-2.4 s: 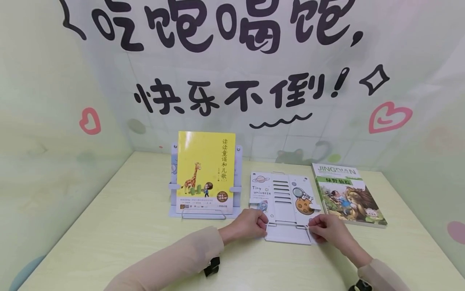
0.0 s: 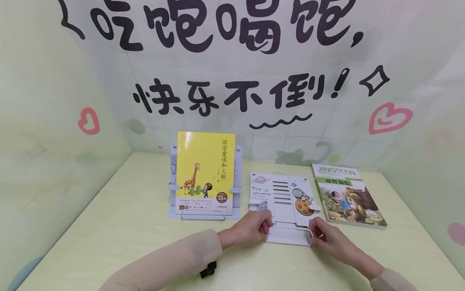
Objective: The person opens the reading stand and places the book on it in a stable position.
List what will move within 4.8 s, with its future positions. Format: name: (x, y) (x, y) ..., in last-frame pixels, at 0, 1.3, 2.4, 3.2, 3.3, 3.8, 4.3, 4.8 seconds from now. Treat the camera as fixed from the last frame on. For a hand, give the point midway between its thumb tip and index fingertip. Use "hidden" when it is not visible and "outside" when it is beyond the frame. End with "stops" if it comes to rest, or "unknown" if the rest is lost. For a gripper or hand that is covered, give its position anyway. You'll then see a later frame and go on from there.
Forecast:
left hand: (260, 232) (256, 205) (249, 187) (247, 187) (247, 186) (248, 179) stops
right hand: (304, 235) (317, 213) (310, 199) (309, 199) (309, 198) (313, 195) (317, 195) (322, 197)

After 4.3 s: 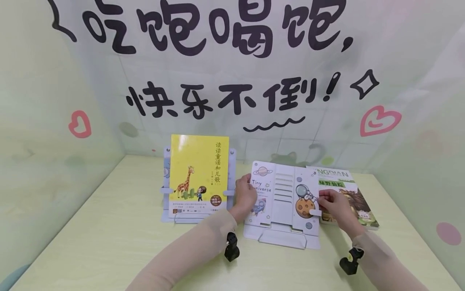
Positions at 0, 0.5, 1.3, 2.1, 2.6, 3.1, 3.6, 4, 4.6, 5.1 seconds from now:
white reading stand with astronaut print: (283, 200) (285, 201) (288, 203) (288, 205) (289, 206) (289, 208) (288, 211) (289, 213) (289, 214) (284, 215)
left hand: (244, 179) (245, 179) (248, 182) (252, 168) (291, 166) (301, 174) (303, 178) (303, 180) (304, 185) (300, 189)
right hand: (311, 197) (316, 199) (322, 207) (323, 214) (323, 214) (323, 217) (322, 222) (325, 222) (322, 212) (318, 207)

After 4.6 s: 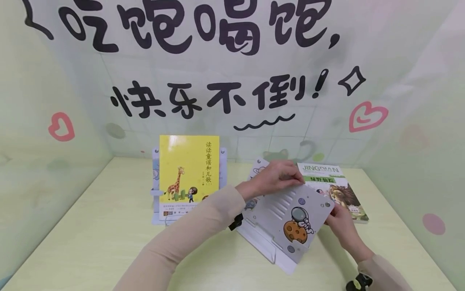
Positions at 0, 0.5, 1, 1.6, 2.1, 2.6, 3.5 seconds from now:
white reading stand with astronaut print: (280, 212) (276, 213) (271, 217) (266, 218) (262, 217) (262, 217) (259, 218)
left hand: (295, 183) (290, 187) (280, 191) (273, 191) (267, 190) (267, 190) (259, 188)
right hand: (313, 209) (309, 204) (303, 200) (298, 197) (299, 198) (303, 201) (289, 221)

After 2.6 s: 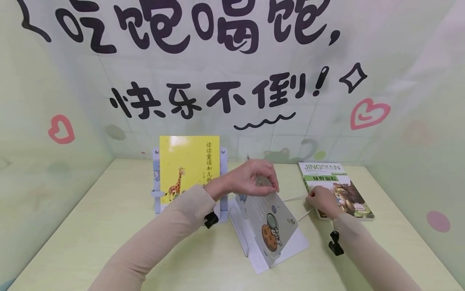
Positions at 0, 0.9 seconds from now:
right hand: (305, 200) (291, 220)

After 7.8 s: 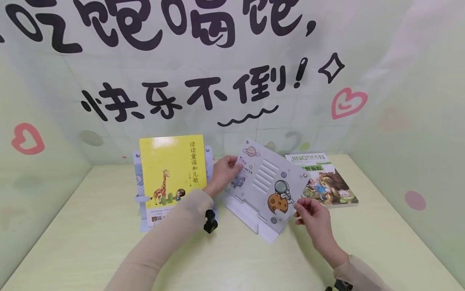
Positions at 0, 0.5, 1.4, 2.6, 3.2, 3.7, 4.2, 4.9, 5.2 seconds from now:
white reading stand with astronaut print: (263, 185) (260, 173) (256, 168) (248, 171) stops
green and white book with lion cover: (320, 179) (320, 179) (320, 179) (320, 182) (320, 182) (323, 184) (337, 179) (330, 177) (309, 163)
left hand: (234, 162) (227, 163) (226, 169) (293, 203) (297, 198) (304, 201) (309, 204) (297, 200) (277, 182)
right hand: (289, 205) (287, 176) (283, 162) (342, 190) (343, 195) (345, 199) (345, 199) (346, 188) (331, 173)

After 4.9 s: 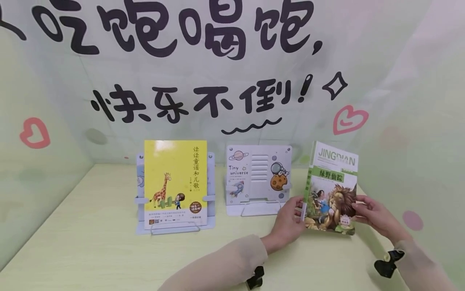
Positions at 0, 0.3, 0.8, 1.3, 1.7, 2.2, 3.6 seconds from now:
green and white book with lion cover: (331, 188) (312, 174) (281, 147) (269, 146) (268, 150) (267, 152) hidden
left hand: (297, 210) (277, 191) (244, 164) (233, 161) (232, 163) (232, 166) unknown
right hand: (345, 202) (331, 186) (297, 160) (284, 157) (282, 161) (283, 162) unknown

